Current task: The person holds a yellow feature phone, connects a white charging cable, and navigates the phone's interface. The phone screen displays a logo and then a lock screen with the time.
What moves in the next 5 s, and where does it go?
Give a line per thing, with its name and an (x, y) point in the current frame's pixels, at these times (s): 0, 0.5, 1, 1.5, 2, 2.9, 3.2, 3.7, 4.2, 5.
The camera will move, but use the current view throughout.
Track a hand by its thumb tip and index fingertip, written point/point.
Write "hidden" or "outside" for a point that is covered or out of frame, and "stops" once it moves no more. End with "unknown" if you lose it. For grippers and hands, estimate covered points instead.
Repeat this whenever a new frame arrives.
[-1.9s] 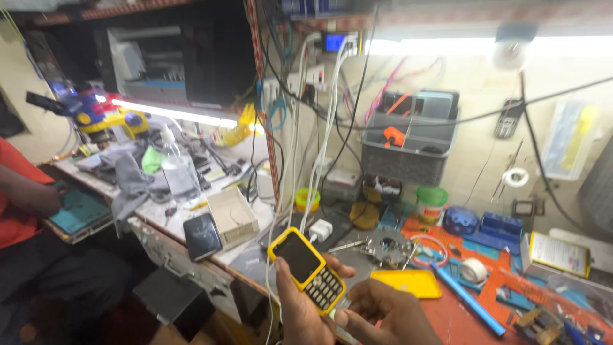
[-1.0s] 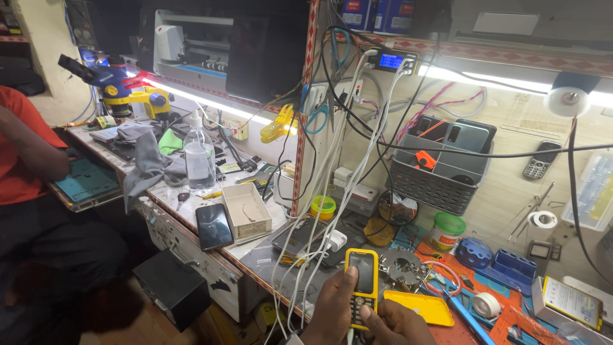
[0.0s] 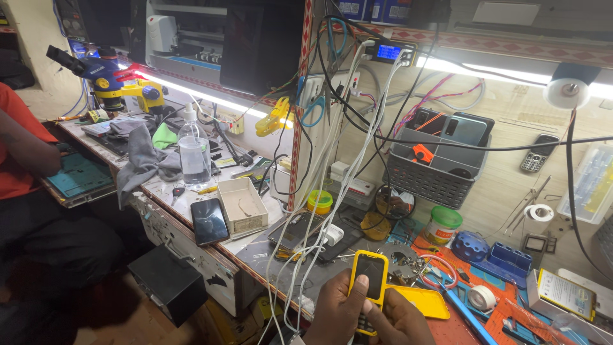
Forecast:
yellow feature phone: (368, 290) (369, 292) (368, 291) (368, 291) (370, 291) (351, 268) (353, 268) (355, 267) (350, 265) (342, 268)
white charging cable: (276, 316) (275, 315) (275, 315) outside outside outside outside outside outside outside
left hand: (364, 277)/(372, 287) (366, 277)/(373, 287) (364, 278)/(372, 288) (364, 277)/(374, 281) (366, 286)/(368, 298) (346, 263)/(354, 269) (349, 264)/(356, 269) (349, 262)/(357, 264) (345, 260)/(352, 266) (337, 258)/(339, 256)
right hand: (365, 302)/(365, 296) (373, 310)/(365, 288) (373, 310)/(364, 295) (371, 307)/(362, 307) (378, 310)/(364, 304) (358, 322)/(361, 332) (358, 319)/(361, 329) (358, 317)/(361, 327) (355, 312)/(352, 321) (356, 316)/(356, 336)

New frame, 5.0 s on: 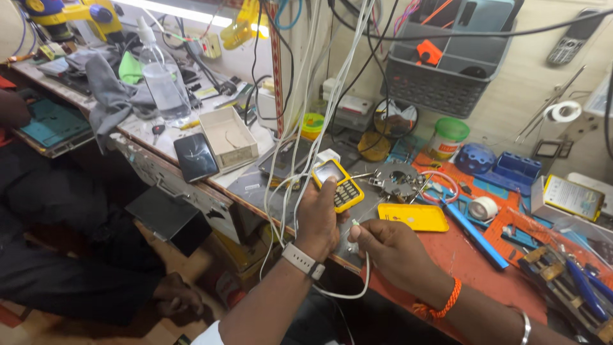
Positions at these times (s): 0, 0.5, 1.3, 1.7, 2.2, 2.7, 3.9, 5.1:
yellow feature phone: (338, 187) (347, 192) (340, 196) (334, 190) (336, 190) (334, 188) (335, 193) (363, 200)
white charging cable: (361, 292) (358, 292) (360, 291) (365, 295) (362, 298) (367, 262) (359, 295) (356, 260)
left hand: (332, 177)/(335, 175) (338, 180)/(346, 189) (336, 187)/(339, 186) (333, 190)/(325, 175) (333, 188)/(320, 166) (328, 187)/(324, 172) (330, 189)/(321, 171) (361, 196)/(362, 199)
right hand: (354, 231)/(355, 249) (351, 238)/(347, 246) (353, 234)/(345, 244) (352, 234)/(348, 244) (352, 230)/(357, 249) (355, 228)/(349, 238) (356, 228)/(353, 246) (364, 214)/(358, 211)

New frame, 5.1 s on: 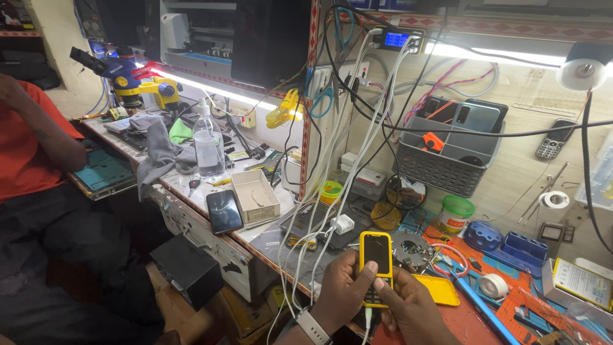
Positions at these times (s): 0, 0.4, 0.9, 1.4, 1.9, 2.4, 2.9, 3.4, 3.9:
yellow feature phone: (375, 269) (367, 261) (365, 277) (366, 279) (370, 284) (368, 281) (368, 280) (369, 287) (362, 271)
white charging cable: (366, 332) (356, 331) (345, 344) outside outside outside outside outside outside
left hand: (375, 264)/(375, 268) (376, 265)/(377, 260) (369, 265)/(384, 287) (367, 261)/(385, 290) (367, 265)/(386, 293) (360, 258)/(384, 285) (360, 258)/(386, 281) (364, 262)/(380, 300) (353, 251)/(380, 265)
right hand: (376, 284)/(370, 280) (370, 294)/(374, 268) (359, 313)/(379, 297) (365, 307)/(379, 272) (371, 305)/(392, 283) (367, 301)/(383, 269) (362, 309)/(381, 276) (369, 307)/(392, 282) (359, 318)/(370, 274)

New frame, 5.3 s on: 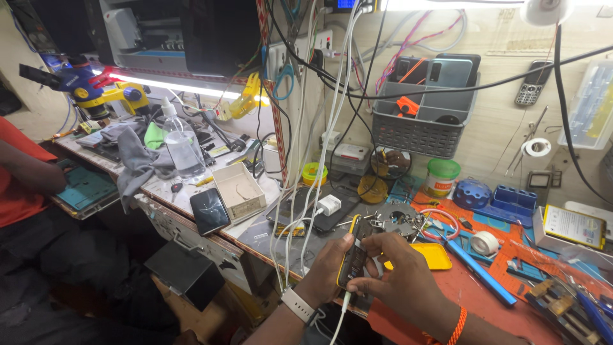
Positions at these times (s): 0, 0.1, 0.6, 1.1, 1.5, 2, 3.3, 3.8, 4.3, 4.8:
yellow feature phone: (354, 253) (353, 252) (357, 256) (345, 249) (350, 247) (350, 248) (353, 248) (350, 248) (360, 255) (341, 244)
white charging cable: (337, 331) (337, 328) (334, 330) outside outside outside (324, 339) outside outside (327, 338)
left hand: (345, 234)/(376, 254) (345, 232)/(374, 252) (349, 239)/(372, 262) (334, 230)/(361, 245) (342, 231)/(366, 249) (342, 231)/(368, 249) (349, 232)/(369, 252) (344, 233)/(362, 255) (361, 251)/(369, 246) (347, 242)/(361, 241)
right hand: (350, 290)/(366, 242) (350, 290)/(366, 243) (356, 282)/(379, 249) (351, 279)/(352, 241) (349, 282)/(362, 245) (349, 290)/(362, 245) (351, 291)/(370, 255) (348, 287)/(363, 246) (359, 277)/(374, 252) (343, 282)/(352, 248)

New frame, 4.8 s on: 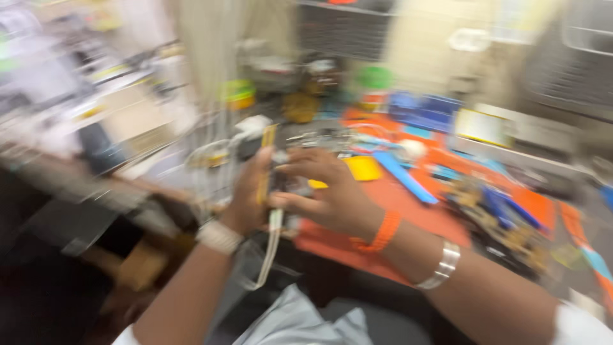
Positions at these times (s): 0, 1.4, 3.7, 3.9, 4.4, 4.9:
yellow feature phone: (269, 168) hidden (336, 180) (335, 181) (320, 185) (314, 194)
white charging cable: (265, 268) hidden (276, 277) (278, 281) (285, 290) (280, 295)
left hand: (276, 164)/(295, 162) (514, 112)/(519, 115) (60, 246)/(58, 246) (68, 240)/(50, 233) (45, 241)/(45, 244) (200, 194)/(200, 193)
right hand: (275, 209)/(283, 170) (343, 195)/(330, 188) (342, 160)/(336, 162) (338, 163)/(332, 163) (317, 171)/(314, 177) (311, 179)/(303, 176)

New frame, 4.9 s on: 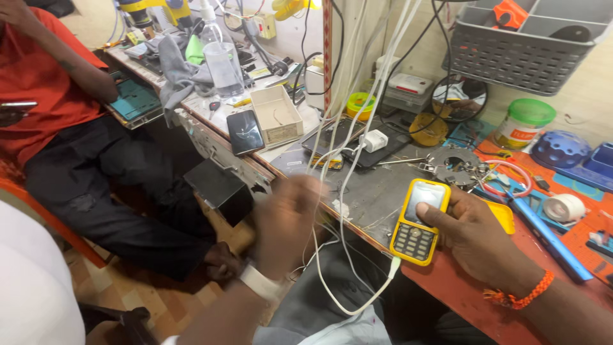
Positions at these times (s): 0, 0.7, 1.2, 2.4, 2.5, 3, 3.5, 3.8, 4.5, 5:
yellow feature phone: (420, 221) (384, 171) (394, 166) (396, 172) (397, 171) (402, 172) (399, 168) (402, 174) (399, 176) (403, 180)
white charging cable: (359, 310) (389, 281) (412, 277) (320, 215) (423, 262) (422, 291) (434, 267) (427, 283) (418, 297) (405, 285)
left hand: (317, 190)/(314, 188) (410, 174)/(403, 174) (395, 173)/(401, 170) (401, 175)/(408, 178) (402, 173)/(409, 178) (381, 165)/(402, 185) (385, 163)/(404, 183) (403, 178)/(413, 179) (397, 172)/(403, 178) (389, 172)/(397, 186)
right hand: (422, 205)/(411, 199) (396, 237)/(413, 227) (416, 224)/(423, 225) (410, 221)/(422, 219) (408, 221)/(428, 225) (420, 217)/(424, 228) (420, 212)/(424, 223) (416, 225)/(429, 235) (416, 226)/(412, 221) (415, 234)/(410, 230)

